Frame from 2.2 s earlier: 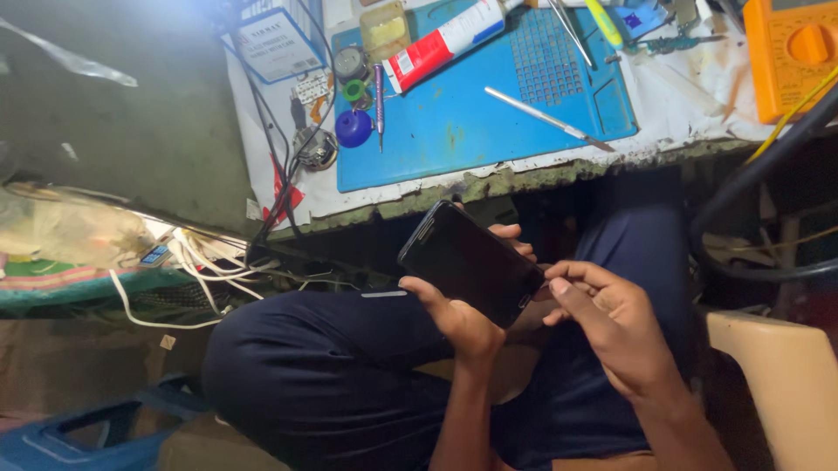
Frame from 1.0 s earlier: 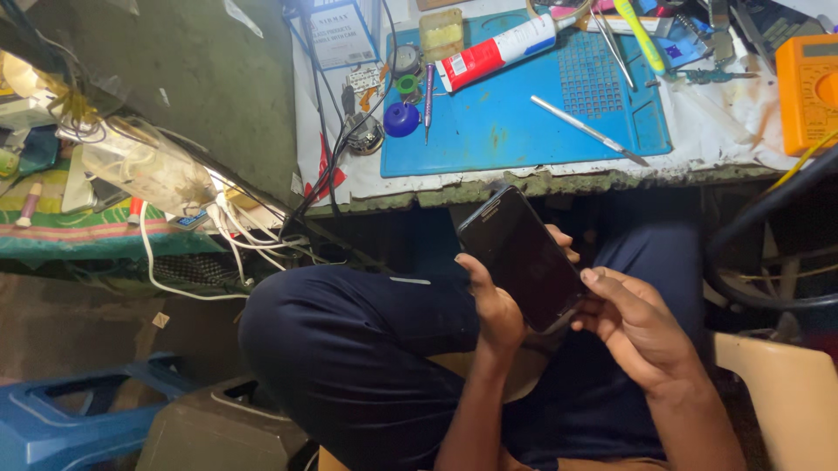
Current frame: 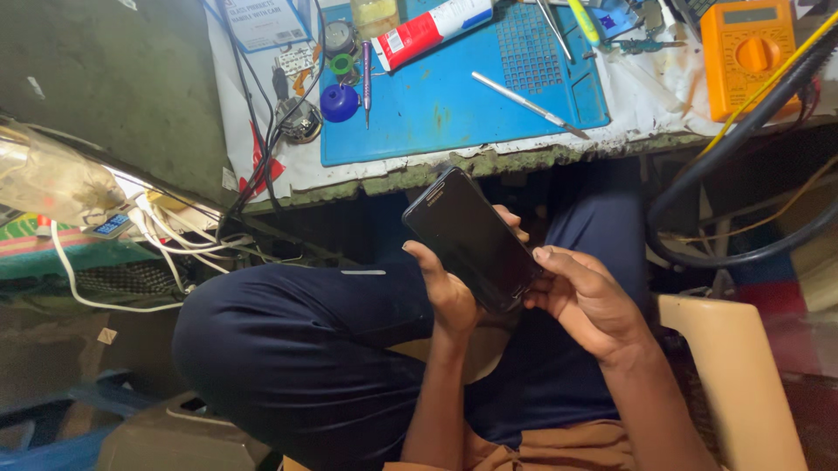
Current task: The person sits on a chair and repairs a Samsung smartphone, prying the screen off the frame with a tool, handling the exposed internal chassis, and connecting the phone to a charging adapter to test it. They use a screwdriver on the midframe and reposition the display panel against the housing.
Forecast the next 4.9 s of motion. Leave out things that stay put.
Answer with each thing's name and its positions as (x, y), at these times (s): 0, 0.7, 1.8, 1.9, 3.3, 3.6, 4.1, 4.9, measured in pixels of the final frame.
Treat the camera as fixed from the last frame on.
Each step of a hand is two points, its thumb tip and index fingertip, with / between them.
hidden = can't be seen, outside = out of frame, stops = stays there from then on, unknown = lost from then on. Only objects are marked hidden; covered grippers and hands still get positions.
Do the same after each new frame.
Samsung phone body (chassis): (473, 241) (473, 246) (477, 241) (475, 238) (429, 245) (397, 256) (383, 274) (362, 320)
phone display panel: (473, 238) (474, 243) (480, 236) (483, 232) (427, 242) (390, 256) (372, 276) (351, 325)
silver craft knife: (528, 105) (528, 105) (528, 105) (528, 105) (528, 105) (510, 94) (630, 197) (544, 441)
left hand: (401, 248)/(493, 212) (403, 252)/(492, 214) (419, 244)/(473, 198) (420, 243)/(439, 184) (351, 232)/(402, 177) (319, 242)/(354, 181) (305, 254)/(335, 188) (250, 331)/(273, 228)
right hand: (548, 253)/(525, 257) (551, 255)/(533, 256) (505, 310)/(545, 212) (515, 305)/(556, 206) (532, 246)/(547, 195) (544, 119)/(551, 95) (547, 241)/(544, 238) (475, 401)/(486, 389)

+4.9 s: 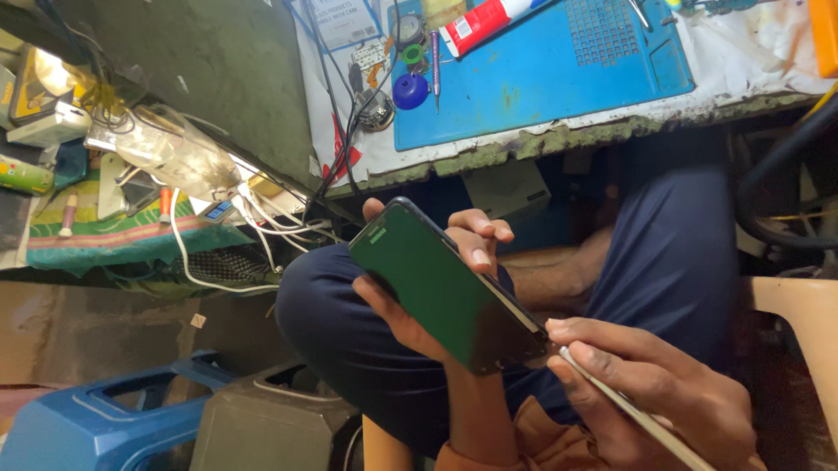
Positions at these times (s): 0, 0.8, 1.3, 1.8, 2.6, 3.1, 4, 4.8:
Samsung phone body (chassis): (452, 284) (446, 300) (447, 294) (453, 291) (462, 288) (464, 259) (483, 244) (489, 264)
phone display panel: (443, 288) (438, 305) (439, 298) (446, 296) (451, 293) (456, 261) (476, 243) (501, 255)
silver craft knife: (628, 409) (600, 417) (677, 400) (686, 399) (687, 327) (672, 351) (668, 282) (650, 281)
left hand: (357, 287)/(379, 199) (352, 316)/(368, 227) (354, 298)/(374, 215) (359, 291)/(380, 211) (368, 279)/(393, 201) (391, 235)/(416, 170) (395, 227)/(446, 158) (416, 275)/(436, 171)
right hand: (559, 364)/(572, 351) (549, 376)/(559, 360) (566, 367)/(573, 344) (565, 372)/(577, 345) (570, 350)/(569, 334) (588, 337)/(555, 312) (609, 247)/(579, 266) (591, 273)/(587, 250)

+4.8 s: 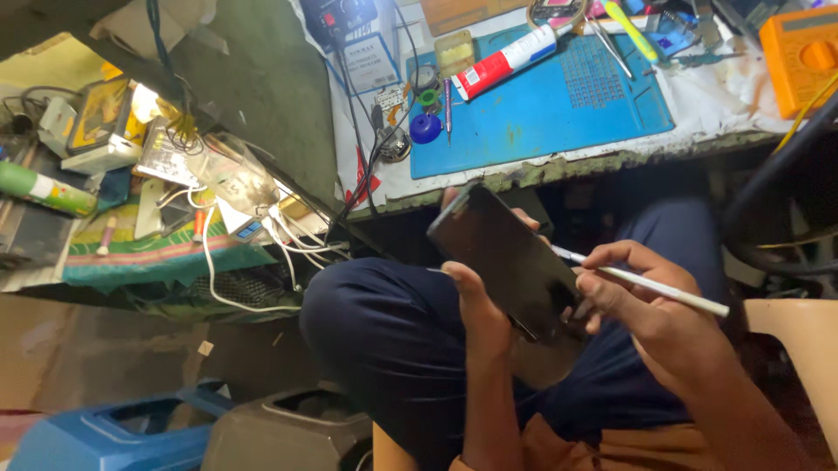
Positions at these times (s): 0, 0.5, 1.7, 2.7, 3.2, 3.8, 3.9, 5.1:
Samsung phone body (chassis): (500, 268) (504, 272) (517, 311) (698, 404) (708, 426) (706, 410) (702, 407) (693, 408)
phone display panel: (511, 264) (533, 258) (571, 261) (731, 355) (727, 353) (729, 340) (721, 333) (745, 361)
silver craft knife: (636, 280) (648, 279) (684, 260) (829, 353) (809, 354) (802, 343) (802, 339) (767, 414)
left hand: (440, 273)/(455, 193) (436, 268)/(479, 185) (479, 259)/(480, 196) (622, 324)/(676, 310) (638, 338)/(683, 344) (656, 336)/(688, 342) (650, 335)/(684, 340) (656, 337)/(683, 336)
right hand: (589, 282)/(585, 265) (595, 273)/(595, 262) (661, 274)/(620, 240) (769, 376)/(739, 339) (770, 378)/(733, 336) (747, 354)/(730, 328) (753, 349)/(738, 318) (729, 414)/(717, 384)

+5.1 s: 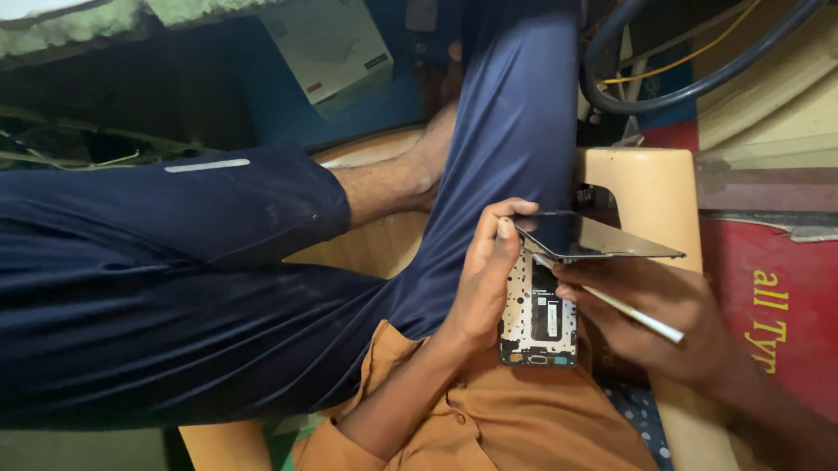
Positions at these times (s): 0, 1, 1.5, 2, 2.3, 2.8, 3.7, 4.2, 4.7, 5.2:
Samsung phone body (chassis): (538, 301) (539, 295) (538, 294) (540, 299) (536, 290) (538, 287) (507, 269) (507, 269) (501, 262) (508, 254)
phone display panel: (592, 237) (578, 222) (573, 218) (578, 226) (589, 190) (648, 119) (619, 43) outside outside outside
silver craft knife: (609, 300) (562, 304) (557, 298) (658, 198) (636, 192) (723, 175) (719, 83) outside outside outside
left hand: (505, 223)/(531, 210) (497, 222)/(523, 205) (494, 214)/(526, 205) (499, 216)/(534, 208) (474, 210)/(531, 190) (503, 210)/(548, 210) (571, 250)/(575, 189) (349, 264)/(349, 218) (458, 203)/(445, 213) (490, 233)/(494, 231)
right hand: (572, 301)/(565, 274) (569, 323)/(547, 290) (572, 327)/(550, 289) (615, 241)/(623, 185) (592, 201)/(595, 182) (657, 143)/(649, 148) (641, 38)/(634, 65) unknown

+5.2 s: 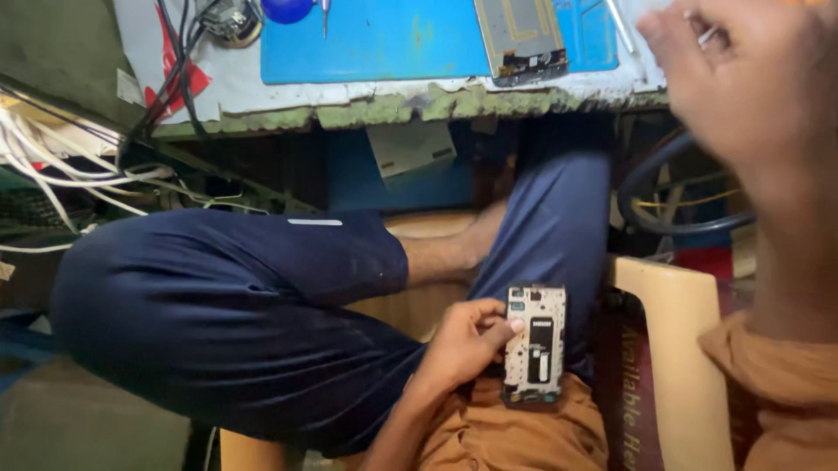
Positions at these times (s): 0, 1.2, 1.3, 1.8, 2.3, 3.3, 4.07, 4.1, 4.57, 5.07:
Samsung phone body (chassis): (534, 345) (581, 370) (586, 374) (607, 401) (613, 402) (561, 323) (409, 172) (412, 165) (459, 130) (474, 155)
silver craft knife: (707, 35) hidden hidden hidden hidden hidden hidden hidden (499, 35) (497, 110)
left hand: (521, 323)/(525, 322) (541, 344)/(551, 321) (509, 329)/(517, 297) (479, 301)/(491, 320) (496, 293)/(516, 322) (560, 307)/(564, 284) (407, 171)/(354, 115) (409, 167)/(355, 110) (450, 115)/(404, 91) (452, 143)/(410, 125)
right hand: (650, 35)/(659, 53) (594, 376)/(586, 316) (601, 379)/(588, 322) (612, 381)/(594, 331) (613, 380)/(606, 333) (573, 324)/(568, 278) (552, 109)/(557, 100) (550, 118)/(554, 109) (482, 59)/(484, 20) (508, 126)/(508, 95)

